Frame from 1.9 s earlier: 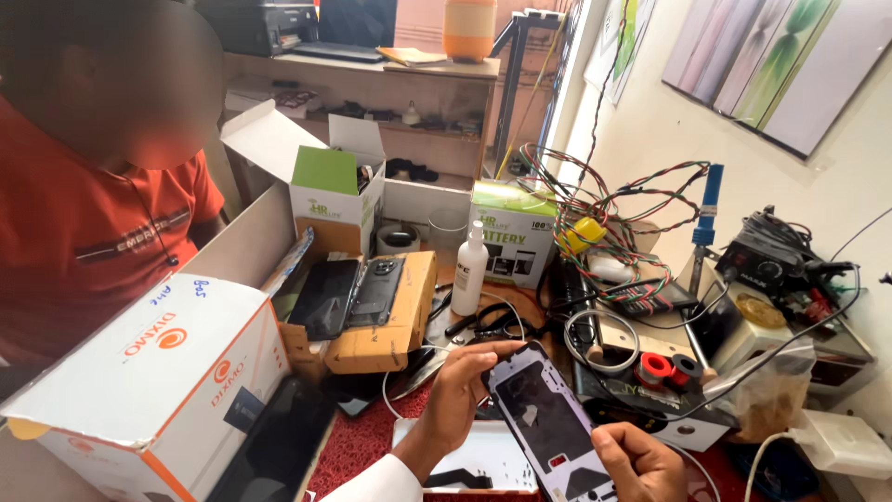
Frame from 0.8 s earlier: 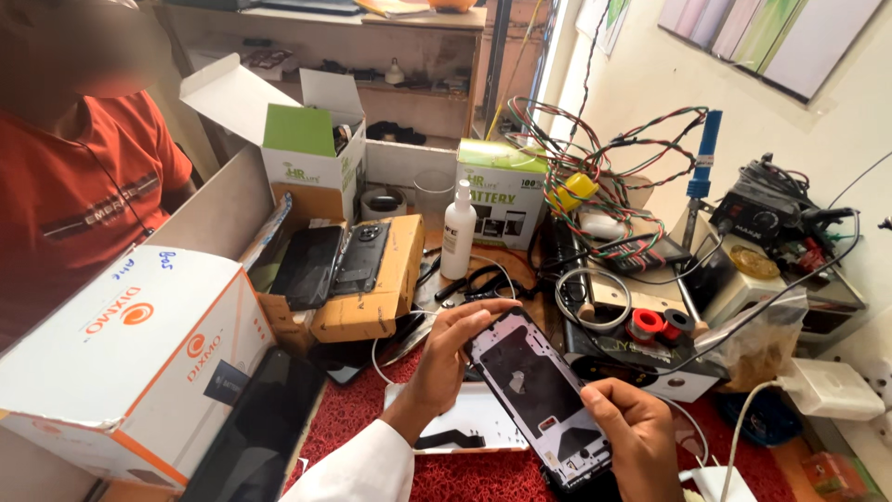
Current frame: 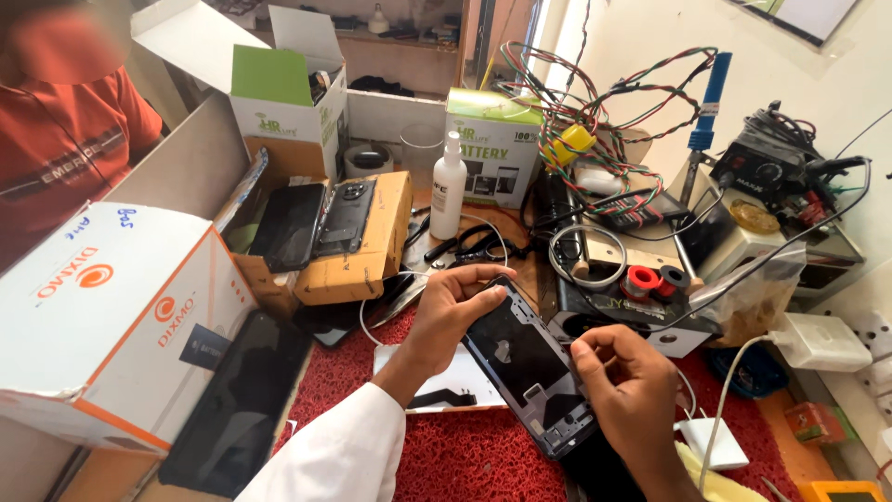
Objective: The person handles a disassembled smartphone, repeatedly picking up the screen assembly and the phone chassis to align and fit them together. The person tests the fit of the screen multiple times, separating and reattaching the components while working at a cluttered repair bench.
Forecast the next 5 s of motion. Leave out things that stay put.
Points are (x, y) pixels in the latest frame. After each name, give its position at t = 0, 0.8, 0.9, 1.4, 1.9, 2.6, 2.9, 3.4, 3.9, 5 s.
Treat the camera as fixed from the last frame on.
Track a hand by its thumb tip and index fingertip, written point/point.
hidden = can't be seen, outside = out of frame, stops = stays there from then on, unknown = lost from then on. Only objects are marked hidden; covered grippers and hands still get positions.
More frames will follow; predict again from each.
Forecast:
grey phone chassis: (527, 368) outside outside outside outside outside outside outside outside outside
phone screen assembly: hidden (559, 491) (559, 491) (566, 457) (571, 442) (644, 462) stops
thin black bezel strip: (552, 332) (516, 415) hidden hidden hidden (411, 362) (416, 352) (357, 480) (383, 431) (422, 431)
left hand: (503, 293)/(514, 276) outside/(426, 471) outside/(419, 464) outside/(392, 459) outside/(373, 455) outside/(376, 457) outside/(371, 452) outside/(378, 454) outside/(378, 450) outside
right hand: (578, 345)/(580, 346) (524, 426)/(518, 427) (509, 384)/(506, 388) outside/(597, 419) outside/(566, 401) (441, 342)/(438, 334) (469, 349)/(466, 341) (441, 466)/(431, 450) (471, 434)/(466, 415) (499, 447)/(493, 432)

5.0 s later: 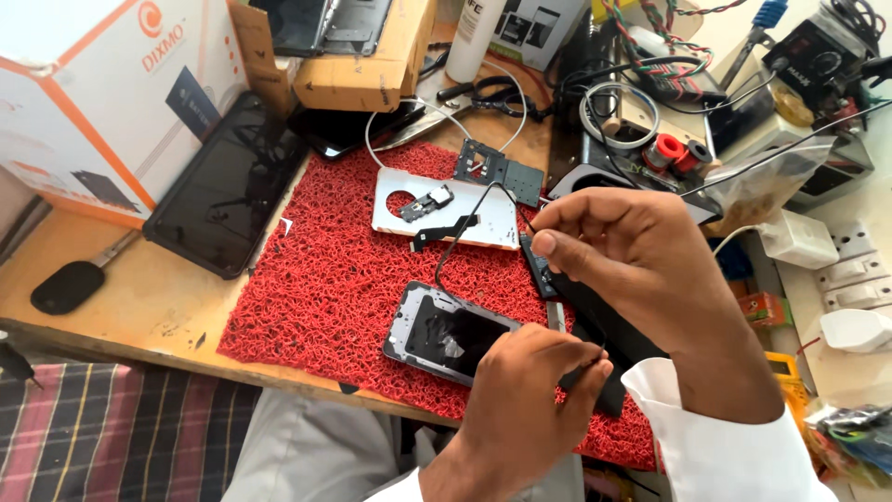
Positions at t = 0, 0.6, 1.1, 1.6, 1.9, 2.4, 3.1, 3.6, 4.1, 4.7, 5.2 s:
grey phone chassis: (457, 337) (457, 337) (457, 337) (457, 337) (457, 337) (457, 337) (457, 337) (457, 337) (457, 337) (457, 337) (490, 313)
thin black bezel strip: (488, 192) (450, 283) (506, 215) (608, 251) (616, 249) (630, 246) (697, 317) (683, 292) (597, 230) (483, 290) (493, 293)
left hand: (604, 369)/(596, 360) (562, 354)/(550, 359) (460, 330)/(448, 334) (488, 481)/(450, 399) (441, 477)/(443, 413) outside (452, 476)/(449, 457) (506, 195)/(504, 185) (470, 193)/(468, 175) (413, 296)/(412, 304) (413, 304)/(412, 300)
right hand: (544, 242)/(535, 234) (558, 325)/(535, 307) (583, 282)/(573, 257) (643, 342)/(646, 319) (653, 410)/(657, 391) (706, 443)/(711, 426) (736, 446)/(744, 419) (746, 419)/(751, 402) (680, 362)/(674, 334) (572, 360)/(557, 337) (579, 363)/(574, 347)

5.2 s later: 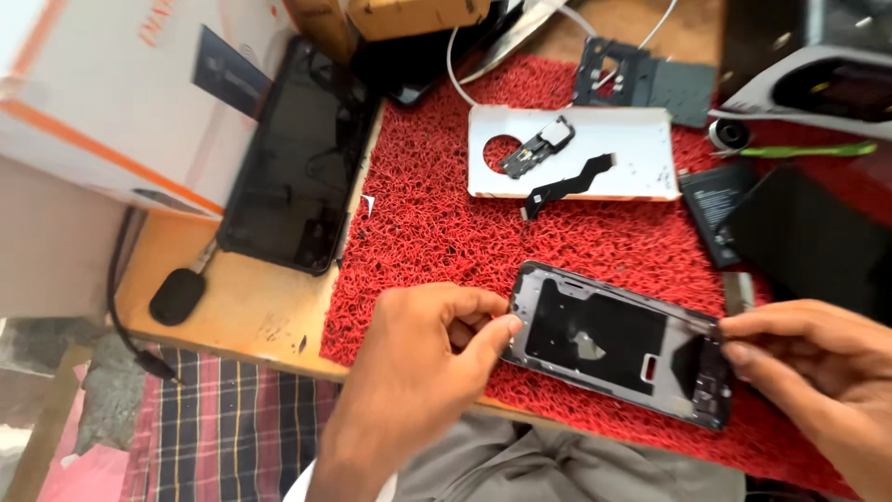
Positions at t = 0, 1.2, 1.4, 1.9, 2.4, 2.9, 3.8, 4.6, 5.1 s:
grey phone chassis: (617, 344) (623, 335) (630, 322) (626, 327) (629, 331) (629, 333) (622, 334) (622, 343) (594, 353)
phone screen assembly: (819, 244) (819, 244) (819, 244) (819, 244) (819, 244) (819, 244) (868, 246) (828, 251) (601, 298)
thin black bezel strip: (613, 289) (627, 285) (633, 292) (632, 291) (638, 290) (640, 284) (640, 284) (640, 284) hidden
left hand: (507, 324)/(504, 311) (511, 317)/(508, 283) (507, 357)/(526, 255) (518, 354)/(545, 266) (518, 350)/(540, 265) (518, 351)/(543, 263) (498, 373)/(542, 240) (504, 373)/(533, 202) (499, 389)/(497, 179)
right hand: (737, 351)/(729, 328) (750, 342)/(746, 324) (768, 336)/(762, 323) (767, 329)/(763, 314) (766, 326)/(761, 316) (856, 310)/outside outside outside/(886, 228) (613, 415)/(621, 298)

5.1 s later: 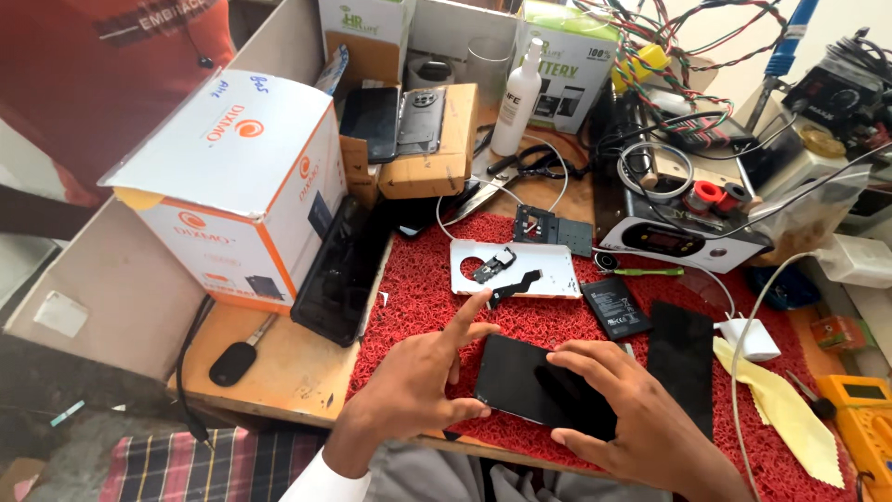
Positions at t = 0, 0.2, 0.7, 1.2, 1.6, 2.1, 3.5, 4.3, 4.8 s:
grey phone chassis: (541, 392) (545, 394) (540, 394) (540, 393) (538, 396) (537, 393) (518, 313) (522, 351) (526, 354)
phone screen assembly: (546, 386) (549, 388) (546, 384) (546, 387) (548, 389) (549, 386) (540, 305) (587, 304) (587, 317)
left hand: (483, 425)/(481, 288) (482, 425)/(482, 290) (482, 424)/(486, 295) (481, 422)/(484, 296) (482, 425)/(484, 298) (480, 424)/(479, 297) (515, 322)/(525, 293) (483, 316)/(523, 301) (484, 319)/(526, 312)
right hand: (557, 438)/(553, 357) (559, 435)/(550, 355) (552, 440)/(536, 359) (542, 434)/(542, 364) (541, 432)/(544, 367) (546, 426)/(554, 367) (546, 333)/(541, 304) (594, 304)/(573, 301) (581, 305)/(579, 301)

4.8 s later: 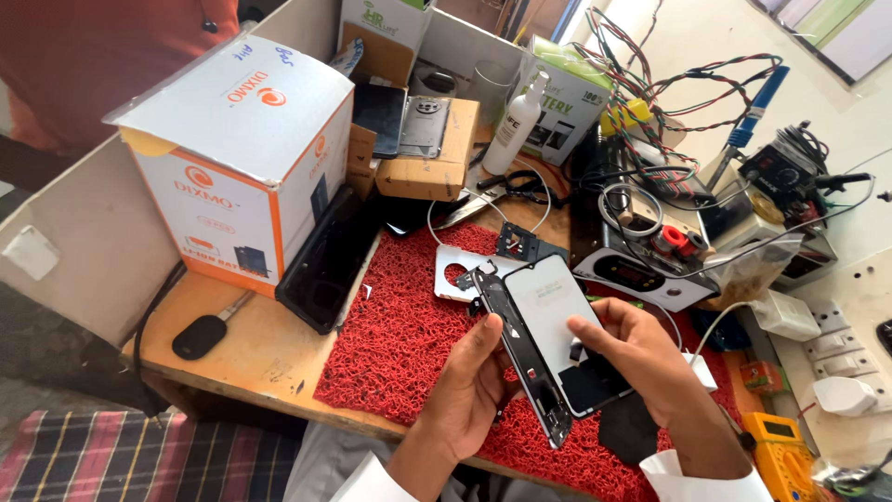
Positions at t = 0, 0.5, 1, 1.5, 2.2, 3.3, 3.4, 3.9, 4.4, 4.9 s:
grey phone chassis: (521, 357) (524, 366) (527, 373) (465, 326) (462, 334) (486, 352) (491, 357) (495, 361) (498, 362) (522, 345)
phone screen assembly: (567, 335) (554, 334) (566, 343) (482, 332) (565, 366) (613, 364) (647, 350) (653, 326) (636, 388) (636, 388)
thin black bezel strip: hidden hidden hidden hidden (469, 331) (460, 340) (461, 339) (459, 341) (508, 303) (567, 236)
left hand: (490, 317)/(523, 318) (499, 329)/(521, 317) (507, 338)/(520, 318) (507, 365)/(468, 300) (493, 373)/(456, 304) (480, 369)/(453, 305) (474, 366)/(453, 305) (477, 371)/(459, 302) (460, 359)/(466, 305) (485, 268)/(566, 306)
right hand: (573, 320)/(567, 317) (536, 323)/(554, 304) (558, 333)/(557, 319) (516, 390)/(503, 347) (600, 315)/(517, 290) (579, 426)/(539, 325) (605, 411)/(574, 306) (564, 365)/(557, 340) (568, 336)/(568, 334) (604, 281)/(593, 293)

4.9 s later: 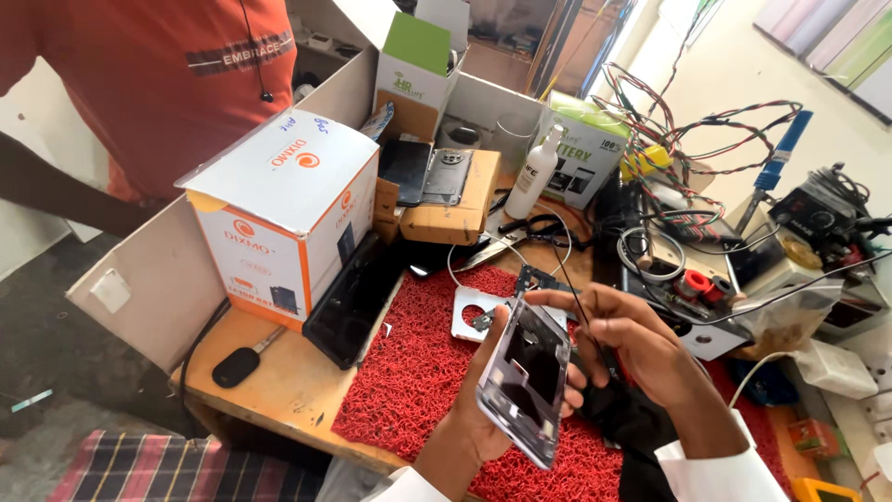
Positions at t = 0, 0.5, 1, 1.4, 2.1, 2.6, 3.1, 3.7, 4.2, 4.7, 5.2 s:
grey phone chassis: (525, 379) (525, 364) (523, 359) (522, 357) (496, 354) (507, 368) (514, 375) (515, 383) (516, 385) (521, 388) (523, 391)
thin black bezel strip: (566, 276) (543, 277) (545, 294) (555, 327) (575, 279) (526, 306) (513, 320) (522, 331) (522, 337) (527, 338) (531, 341)
left hand: (491, 306)/(568, 343) (491, 294)/(552, 314) (489, 289)/(538, 310) (494, 289)/(541, 322) (452, 343)/(469, 301) (473, 376)/(473, 306) (480, 388)/(504, 330) (479, 390)/(489, 318) (480, 387)/(488, 317) (485, 381)/(495, 315) (490, 389)/(482, 299)
right hand: (601, 319)/(592, 331) (573, 320)/(563, 332) (581, 349)/(583, 356) (591, 384)/(587, 392) (606, 295)/(607, 296) (562, 328)/(566, 327) (543, 349)/(542, 340) (549, 359)/(548, 353) (550, 364)/(552, 357) (560, 366)/(557, 360) (559, 368)/(556, 366)

